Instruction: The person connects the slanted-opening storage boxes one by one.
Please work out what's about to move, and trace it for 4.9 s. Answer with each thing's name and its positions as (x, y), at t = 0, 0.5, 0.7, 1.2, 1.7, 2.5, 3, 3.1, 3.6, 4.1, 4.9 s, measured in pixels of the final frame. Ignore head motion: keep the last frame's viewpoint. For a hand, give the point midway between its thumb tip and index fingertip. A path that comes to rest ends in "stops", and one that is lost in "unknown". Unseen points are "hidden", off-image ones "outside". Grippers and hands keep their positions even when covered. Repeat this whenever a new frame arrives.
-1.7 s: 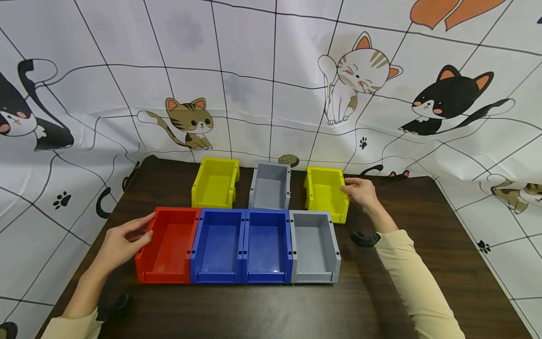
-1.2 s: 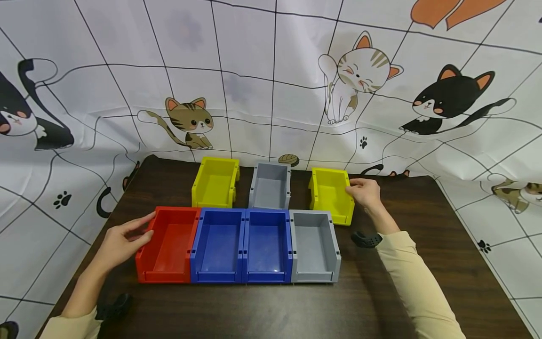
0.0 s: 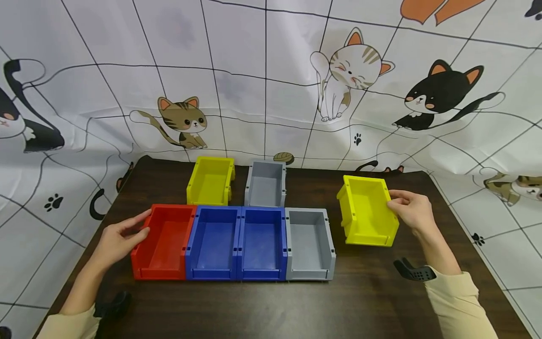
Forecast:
yellow storage box: (368, 211) (373, 231) (369, 237) (363, 238) (364, 237) (358, 243) (357, 243) (357, 243) (356, 244) stops
right hand: (385, 199) (390, 216) (386, 220) (380, 220) (380, 221) (372, 227) (353, 217) (343, 218) (330, 226) (325, 230) (328, 192)

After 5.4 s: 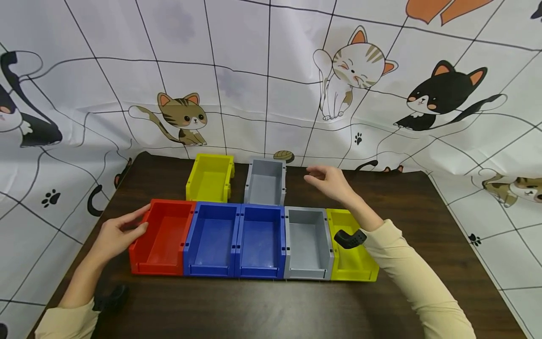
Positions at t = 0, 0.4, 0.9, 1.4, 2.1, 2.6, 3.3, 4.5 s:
gray storage box: (266, 183) (266, 183) (265, 182) (266, 182) (283, 178) (311, 174) (351, 180) (400, 226)
left hand: (148, 214) (147, 215) (147, 215) (147, 215) (148, 214) (149, 214) (148, 215) (134, 216)
right hand: (303, 174) (288, 166) (279, 168) (279, 170) (298, 163) (327, 158) (369, 166) (413, 204)

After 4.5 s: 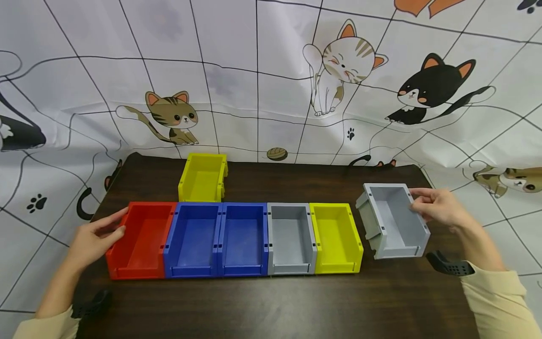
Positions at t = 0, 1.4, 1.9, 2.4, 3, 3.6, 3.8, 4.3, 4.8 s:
gray storage box: (393, 220) (386, 230) (386, 230) (386, 230) (384, 231) (383, 233) stops
right hand: (405, 199) (395, 209) (374, 199) (359, 207) (356, 210) (353, 211) unknown

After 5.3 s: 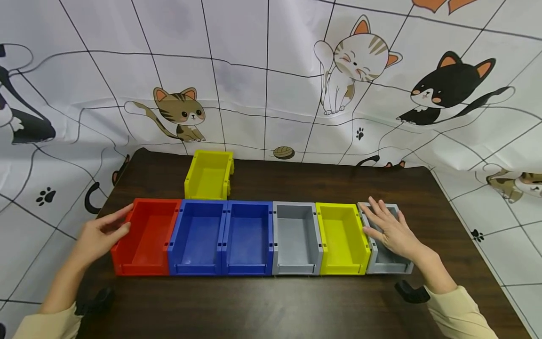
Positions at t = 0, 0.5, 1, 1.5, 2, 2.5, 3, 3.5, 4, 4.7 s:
right hand: (358, 216) (358, 216) (359, 222) (360, 225) (358, 226) (356, 218) (326, 192) (290, 172) (251, 161) (219, 169)

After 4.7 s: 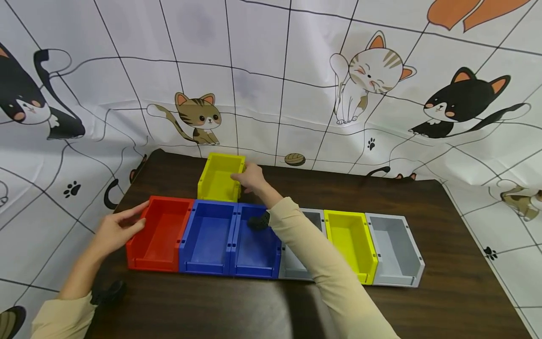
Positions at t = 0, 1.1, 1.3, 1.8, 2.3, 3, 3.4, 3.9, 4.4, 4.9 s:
yellow storage box: (221, 178) (229, 175) (231, 169) (252, 166) (286, 173) (361, 188) (403, 200) (443, 226) (452, 241) (450, 243)
right hand: (232, 172) (241, 168) (244, 160) (267, 154) (302, 161) (380, 174) (425, 188) (462, 211) (468, 223) (464, 225)

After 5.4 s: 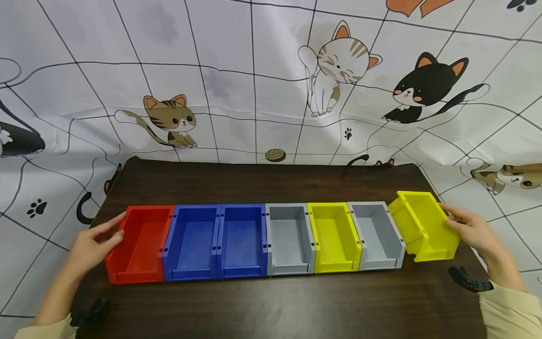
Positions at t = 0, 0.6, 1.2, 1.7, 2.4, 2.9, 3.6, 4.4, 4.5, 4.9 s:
right hand: (433, 209) (432, 211) (433, 220) (439, 215) (438, 216) (437, 219) (442, 215) (437, 214) (437, 214) (418, 201)

